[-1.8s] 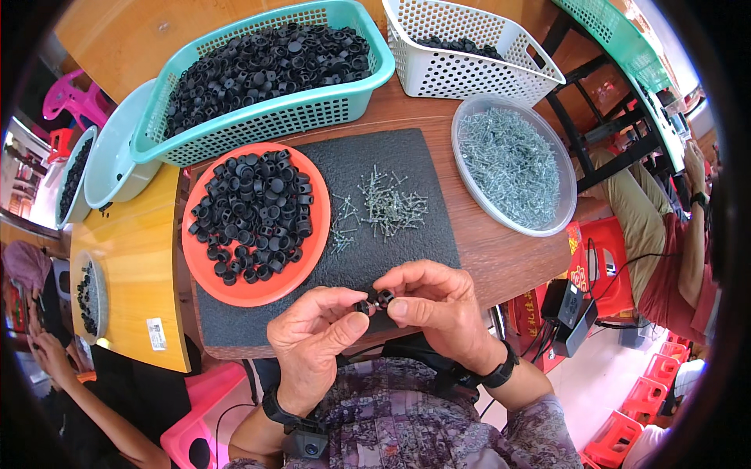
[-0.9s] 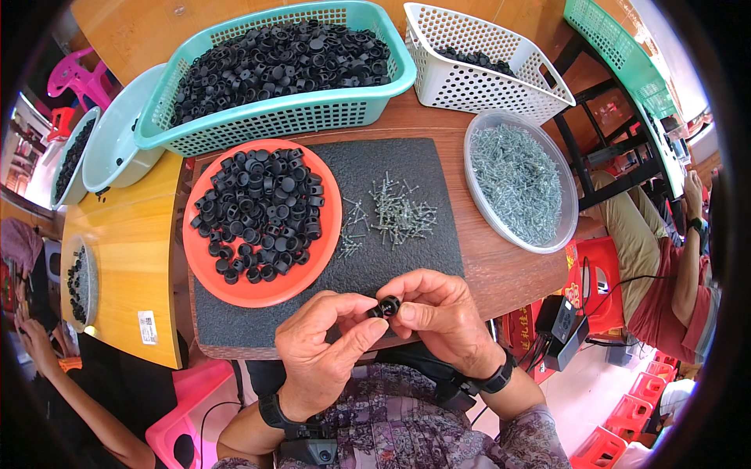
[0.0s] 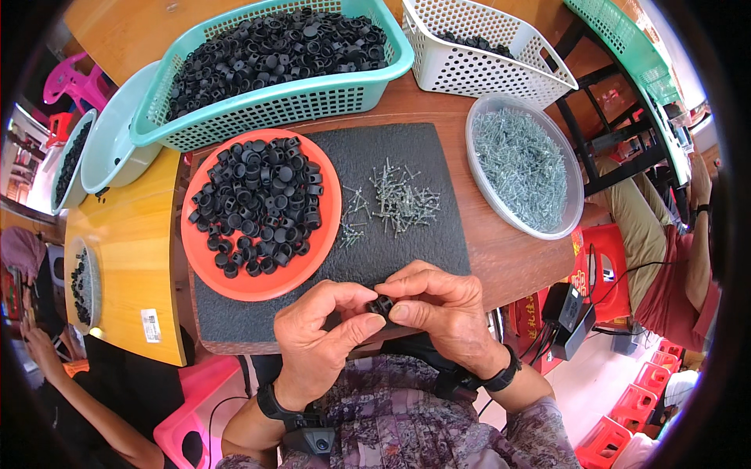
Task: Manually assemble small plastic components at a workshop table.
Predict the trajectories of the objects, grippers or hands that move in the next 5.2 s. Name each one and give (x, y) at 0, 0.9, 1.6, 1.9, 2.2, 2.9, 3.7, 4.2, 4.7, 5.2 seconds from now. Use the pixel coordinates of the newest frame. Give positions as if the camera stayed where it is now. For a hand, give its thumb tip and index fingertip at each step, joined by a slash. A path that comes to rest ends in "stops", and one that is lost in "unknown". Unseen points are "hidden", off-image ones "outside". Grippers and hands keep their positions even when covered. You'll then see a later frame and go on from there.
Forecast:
left hand: (380, 318)/(367, 297) (387, 319)/(371, 300) (384, 319)/(368, 290) (384, 314)/(367, 283) (388, 321)/(381, 282) (389, 318)/(385, 287) (396, 318)/(387, 283) (395, 322)/(377, 296) (404, 328)/(384, 303) (381, 320)/(377, 310)
right hand: (392, 314)/(384, 289) (391, 314)/(383, 290) (392, 312)/(383, 290) (394, 309)/(388, 289) (396, 311)/(393, 295) (396, 308)/(395, 299) (395, 310)/(395, 296) (397, 312)/(398, 287) (379, 354)/(393, 294) (379, 347)/(387, 291)

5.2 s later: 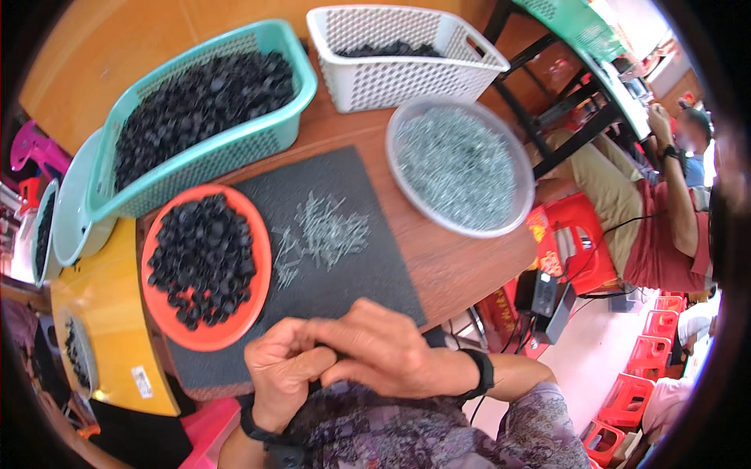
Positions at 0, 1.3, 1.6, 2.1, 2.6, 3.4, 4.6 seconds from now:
small black plastic insert: hidden hidden hidden hidden (222, 329) (309, 325) (309, 332)
left hand: (331, 348)/(326, 338) (163, 298)/(155, 284) (175, 292)/(169, 275) (188, 284)/(183, 281) (221, 338)/(212, 332) (308, 334)/(298, 327) (309, 341)/(303, 324)
right hand: (332, 373)/(320, 323) (425, 142)/(420, 130) (415, 185)/(411, 178) (415, 213)/(410, 208) (355, 298)/(348, 287) (321, 334)/(318, 318) (319, 261)/(311, 255)

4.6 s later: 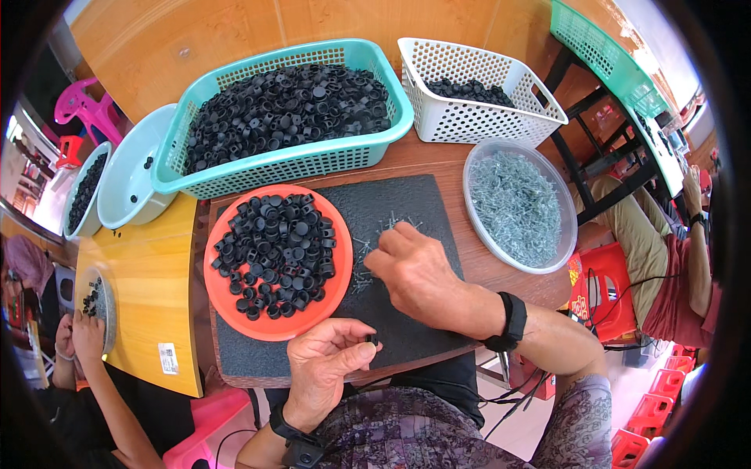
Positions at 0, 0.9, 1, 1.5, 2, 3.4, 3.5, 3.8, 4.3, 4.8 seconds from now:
small black plastic insert: (372, 339) (367, 339) (367, 338) (376, 336) (378, 341) (328, 356) (328, 357) (322, 355) (335, 324) (349, 322)
small metal screw: hidden (387, 285) (387, 292) (385, 332) (384, 339) (336, 355) (338, 357) (332, 355) (345, 322) (357, 320)
black plastic cap: hidden hidden hidden hidden hidden (317, 296) (318, 297) (331, 311) (352, 335) (366, 326)
left hand: (371, 347)/(366, 330) (361, 345)/(360, 329) (364, 346)/(363, 328) (373, 344)/(372, 326) (377, 349)/(373, 329) (320, 362)/(322, 346) (321, 363)/(323, 347) (319, 362)/(322, 347) (338, 334)/(327, 316) (347, 331)/(339, 313)
right hand: (389, 276)/(384, 269) (402, 293)/(393, 282) (405, 296)/(393, 285) (394, 334)/(392, 323) (391, 340)/(394, 329) (334, 289)/(321, 285) (335, 289)/(322, 286) (347, 311)/(339, 304) (360, 335)/(358, 328) (368, 341)/(374, 320)

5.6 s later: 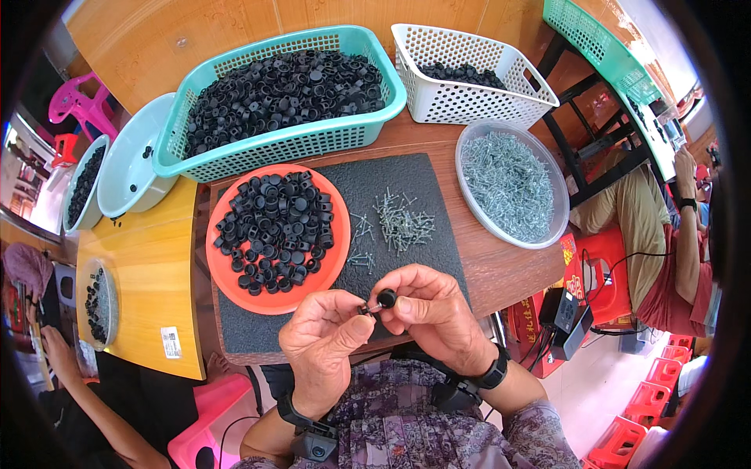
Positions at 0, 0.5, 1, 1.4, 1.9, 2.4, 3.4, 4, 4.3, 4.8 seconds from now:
black plastic cap: (386, 298) (381, 301) (380, 303) (379, 310) (382, 313) (388, 316) (385, 315) (378, 322) (376, 327) (373, 317)
left hand: (364, 319)/(352, 303) (375, 320)/(355, 305) (378, 318)/(359, 305) (377, 323)/(360, 310) (385, 328)/(368, 296) (393, 332)/(373, 300) (392, 333)/(383, 299) (390, 335)/(376, 311) (390, 343)/(373, 320) (390, 318)/(370, 305)
right hand: (399, 305)/(383, 284) (394, 309)/(379, 287) (390, 311)/(378, 287) (385, 320)/(379, 296) (389, 323)/(383, 300) (394, 323)/(395, 309) (396, 319)/(397, 305) (386, 346)/(381, 307) (378, 363)/(378, 306) (371, 340)/(377, 297)

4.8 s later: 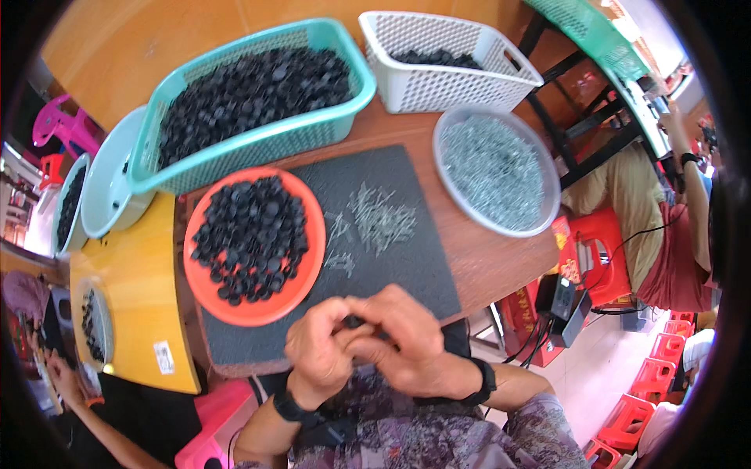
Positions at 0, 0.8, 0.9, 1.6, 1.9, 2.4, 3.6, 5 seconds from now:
black plastic cap: (352, 321) (449, 75) (455, 58) hidden hidden hidden hidden hidden
left hand: (371, 320)/(348, 309) (271, 320)/(263, 303) (232, 311)/(222, 299) (191, 280)/(186, 273) (189, 266)/(182, 255) (183, 268)/(186, 257) (193, 278)/(199, 257) (256, 280)/(246, 260)
right hand: (352, 345)/(352, 302) (448, 94)/(449, 87) (464, 61)/(464, 52) (458, 193)/(453, 186) (459, 231)/(460, 223) (462, 252)/(461, 246) (458, 260)/(460, 257) (426, 285)/(425, 273)

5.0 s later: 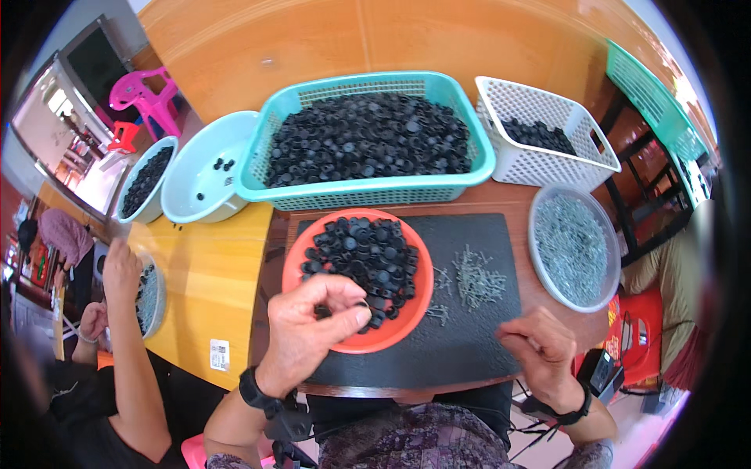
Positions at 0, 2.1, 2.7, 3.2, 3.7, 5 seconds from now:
small black plastic insert: (361, 306) (423, 369) (425, 366) (423, 362) (429, 361) (422, 357)
small metal screw: hidden hidden (446, 316) (447, 322) (447, 350) (430, 356)
left hand: (365, 314)/(358, 294) (425, 376)/(422, 359) (425, 373)/(421, 359) (426, 370)/(420, 355) (427, 368)/(426, 350) (423, 365)/(423, 347)
right hand: (505, 343)/(508, 332) (459, 322)/(463, 318) (466, 322)/(461, 312) (459, 325)/(462, 322) (465, 354)/(468, 345) (441, 362)/(443, 358)

